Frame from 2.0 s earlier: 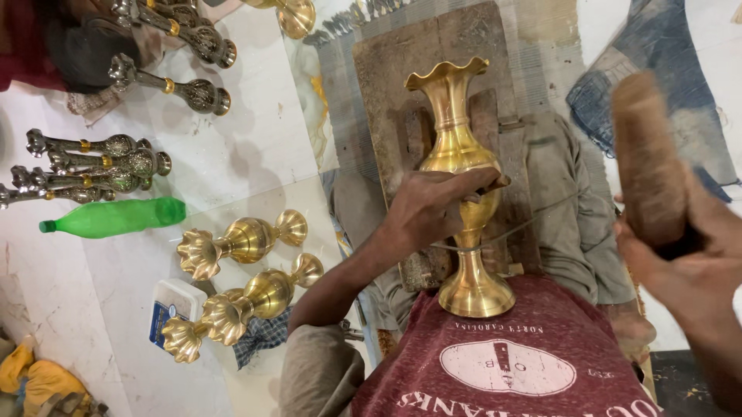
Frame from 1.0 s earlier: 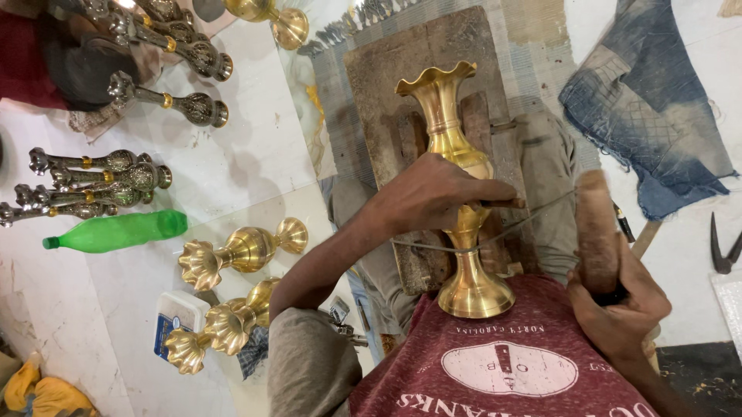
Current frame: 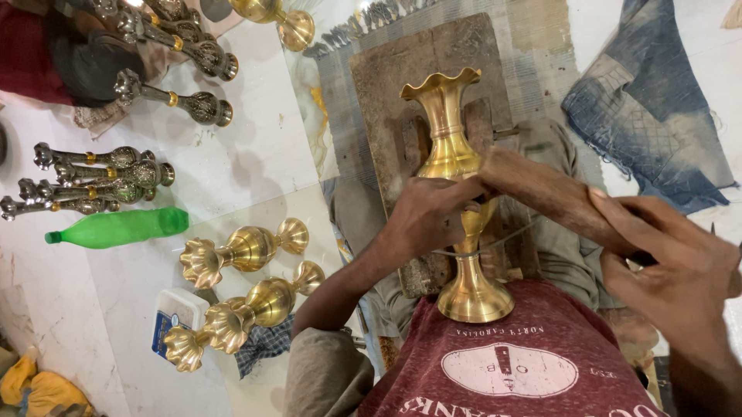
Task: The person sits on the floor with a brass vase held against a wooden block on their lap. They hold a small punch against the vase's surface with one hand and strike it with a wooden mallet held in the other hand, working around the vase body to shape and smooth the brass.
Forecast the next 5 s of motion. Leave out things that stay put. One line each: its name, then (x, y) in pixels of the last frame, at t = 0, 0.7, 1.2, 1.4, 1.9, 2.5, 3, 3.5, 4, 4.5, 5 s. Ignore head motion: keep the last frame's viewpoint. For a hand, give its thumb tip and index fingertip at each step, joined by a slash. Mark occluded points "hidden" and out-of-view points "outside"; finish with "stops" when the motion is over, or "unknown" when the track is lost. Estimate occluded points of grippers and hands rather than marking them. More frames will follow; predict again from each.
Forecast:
wooden mallet: (562, 203) (568, 174) (471, 105) (461, 88) (553, 127) (617, 189) (654, 234) (592, 199) (572, 138) (515, 84) (494, 93)
small metal punch: (478, 195) (431, 173) (423, 173) (431, 169) (445, 165) (492, 174) (501, 192) (488, 179) (457, 163) (426, 170) (412, 160)
brass vase with fluted rim: (459, 195) (454, 195) (445, 197) (444, 195) (445, 199) (456, 199) (455, 196) (452, 197) (449, 195) stops
left hand: (484, 218)/(495, 182) (435, 175)/(429, 150) (418, 179)/(410, 158) (424, 173)/(422, 158) (436, 185)/(441, 148) (462, 180)/(498, 160) (469, 176)/(513, 178) (453, 177)/(488, 167) (448, 194)/(454, 149) (417, 176)/(419, 152) (416, 184)/(410, 147)
right hand: (610, 250)/(602, 198) (560, 227)/(582, 164) (551, 143)/(481, 85) (570, 105)/(483, 72) (665, 160)/(568, 102) (626, 256)/(637, 191) (600, 267)/(624, 223) (617, 243)/(630, 191) (640, 185)/(593, 127) (544, 122)/(494, 116) (590, 103)/(506, 67)

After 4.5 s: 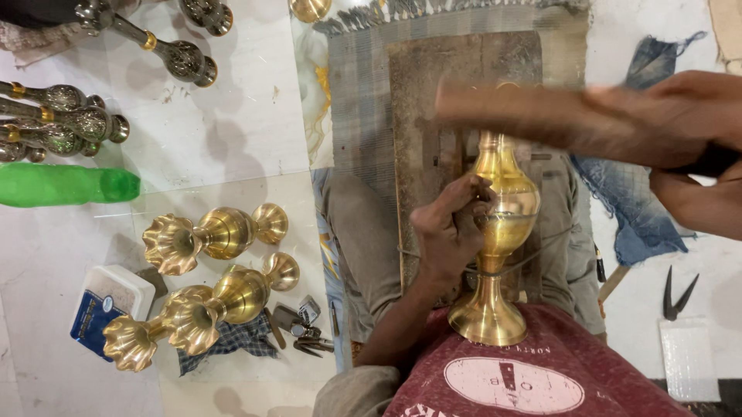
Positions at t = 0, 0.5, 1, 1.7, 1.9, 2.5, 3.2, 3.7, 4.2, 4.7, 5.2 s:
wooden mallet: (568, 122) (554, 127) (553, 69) (638, 145) (649, 150) (625, 143) (559, 128) (548, 107) (514, 68) (607, 101) (568, 34)
small metal punch: (481, 189) (469, 176) (478, 165) (515, 158) (523, 167) (511, 166) (479, 179) (461, 171) (468, 159) (498, 161) (469, 157)
left hand: (468, 192)/(479, 171) (468, 200)/(471, 164) (482, 186)/(481, 160) (486, 189)/(526, 143) (498, 189)/(535, 147) (490, 183)/(521, 150) (474, 209)/(478, 170) (459, 177)/(462, 156) (473, 182)/(475, 157) (479, 176)/(506, 140) (467, 180)/(478, 149)
right hand: (585, 161)/(543, 147) (646, 155)/(572, 106) (656, 97)/(618, 90) (681, 186)/(664, 128) (684, 208)/(677, 143) (657, 175)/(633, 120) (649, 127)/(562, 87) (640, 112)/(568, 80) (621, 89)/(559, 66) (667, 155)/(634, 90) (640, 88)/(577, 57)

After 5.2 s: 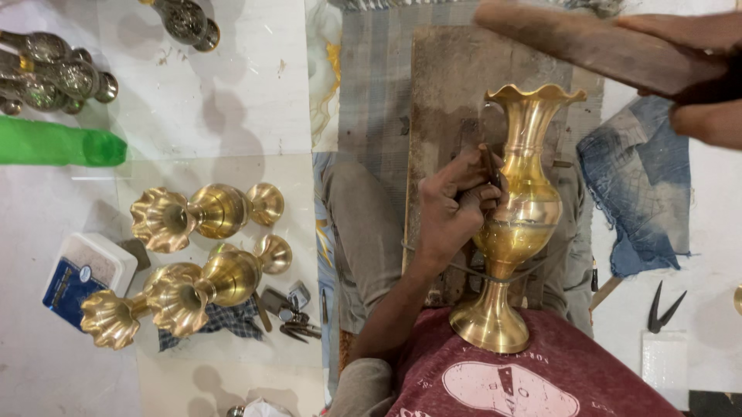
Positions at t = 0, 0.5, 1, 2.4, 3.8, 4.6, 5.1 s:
wooden mallet: (603, 50) (519, 112) (654, 207) (610, 178) (551, 168) (635, 157) (555, 138)
small metal punch: (490, 166) (473, 175) (376, 213) (486, 195) (498, 203) (512, 202) (501, 206)
left hand: (485, 188)/(501, 159) (476, 199)/(479, 170) (390, 214)/(375, 196) (483, 205)/(479, 173) (491, 211)/(502, 196) (504, 226)/(508, 185) (499, 213)/(495, 188)
right hand: (667, 113)/(608, 75) (619, 103)/(524, 79) (608, 220)/(611, 214) (664, 239)/(650, 160) (688, 173)/(573, 140) (645, 207)/(607, 136) (676, 169)/(583, 111)

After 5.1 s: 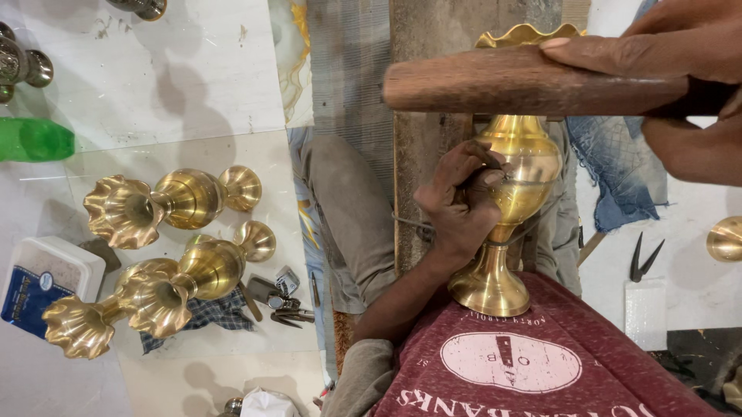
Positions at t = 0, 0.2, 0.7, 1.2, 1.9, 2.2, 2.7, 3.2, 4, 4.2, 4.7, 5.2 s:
wooden mallet: (545, 85) (517, 105) (555, 90) (638, 162) (633, 244) (628, 168) (592, 122) (532, 125) (537, 164) (541, 179) (566, 187) (568, 196)
small metal punch: (492, 162) (490, 160) (508, 156) (523, 172) (508, 148) (493, 164) (505, 160) (494, 173) hidden hidden hidden hidden
brass vase with fluted rim: (512, 174) (513, 172) (513, 170) (514, 174) (529, 172) (519, 173) (518, 174) (518, 176) (521, 177) (522, 174) stops
left hand: (489, 170)/(485, 143) (490, 176)/(489, 144) (499, 191)/(506, 152) (525, 202)/(546, 160) (506, 154)/(509, 129) (490, 177)/(490, 145) (493, 183)/(501, 152) (491, 195)/(486, 155) (487, 202)/(492, 183) (497, 206)/(493, 189) (506, 199)/(493, 188) (519, 203)/(481, 180)
right hand: (666, 107)/(574, 51) (642, 111)/(540, 79) (684, 130)/(578, 90) (643, 214)/(674, 170) (601, 274)/(621, 256) (612, 217)/(630, 170) (693, 157)/(625, 92) (682, 152)/(558, 114) (673, 198)/(547, 157) (676, 203)/(548, 176) (693, 216)/(571, 179) (695, 222)/(573, 193)

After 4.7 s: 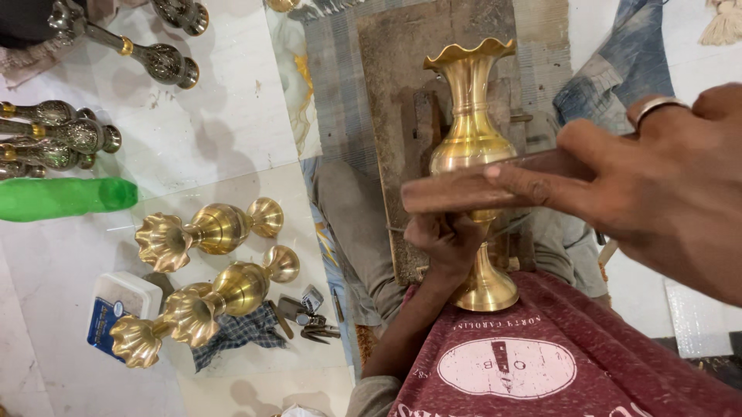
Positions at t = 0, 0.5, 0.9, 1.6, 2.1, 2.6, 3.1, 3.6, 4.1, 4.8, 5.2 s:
wooden mallet: (493, 185) (493, 193) (494, 191) (509, 202) (529, 197) (532, 220) (592, 177) (570, 206) (607, 237) (646, 273) (645, 289)
small metal punch: hidden hidden hidden hidden hidden hidden (462, 133) (505, 178) (517, 194) (521, 197) (518, 203)
left hand: (461, 203)/(450, 194) (477, 205)/(439, 188) (471, 208)/(452, 194) (477, 207)/(457, 191) (481, 210)/(461, 193) (488, 208)/(477, 196) (459, 147)/(468, 108) (472, 172)/(525, 164) (491, 161)/(536, 179) (502, 167)/(535, 188) (497, 167)/(534, 189)
right hand: (611, 198)/(492, 178) (611, 204)/(496, 190) (629, 214)/(508, 186) (629, 218)/(533, 204) (624, 211)/(533, 192) (632, 213)/(548, 207) (577, 220)/(594, 164) (556, 255)/(587, 205) (566, 270)/(593, 243) (587, 277)/(618, 265) (594, 269)/(619, 260)

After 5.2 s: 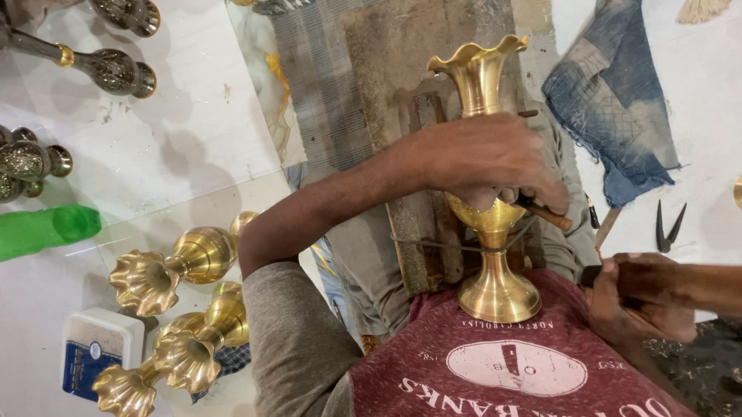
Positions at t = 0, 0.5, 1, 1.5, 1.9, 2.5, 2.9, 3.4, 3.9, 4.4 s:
wooden mallet: (667, 285) (599, 252) (618, 229) (670, 275) (667, 171) (591, 120) (572, 96) (656, 124) (680, 291) (620, 271)
small metal punch: (545, 214) (531, 215) (555, 198) (550, 210) (538, 182) (500, 170) (507, 166) (557, 178) (571, 204) (562, 227)
brass vase with fluted rim: (488, 183) (488, 183) (490, 180) (492, 182) (503, 182) (515, 180) (510, 182) (506, 183) (503, 186) (500, 188)
left hand: (517, 177)/(562, 200) (507, 176)/(547, 202) (511, 170)/(568, 185) (514, 170)/(568, 196) (514, 185)/(546, 170) (493, 172)/(498, 159) (495, 183)/(504, 158) (514, 186)/(562, 160) (533, 181)/(568, 189) (531, 183)/(529, 201)
right hand: (611, 267)/(639, 258) (610, 268)/(637, 258) (578, 259)/(598, 233) (616, 268)/(644, 249) (663, 242)/(662, 219) (632, 170)/(617, 107) (597, 140)/(571, 87) (632, 200)/(634, 148) (627, 275)/(665, 242) (599, 270)/(633, 241)

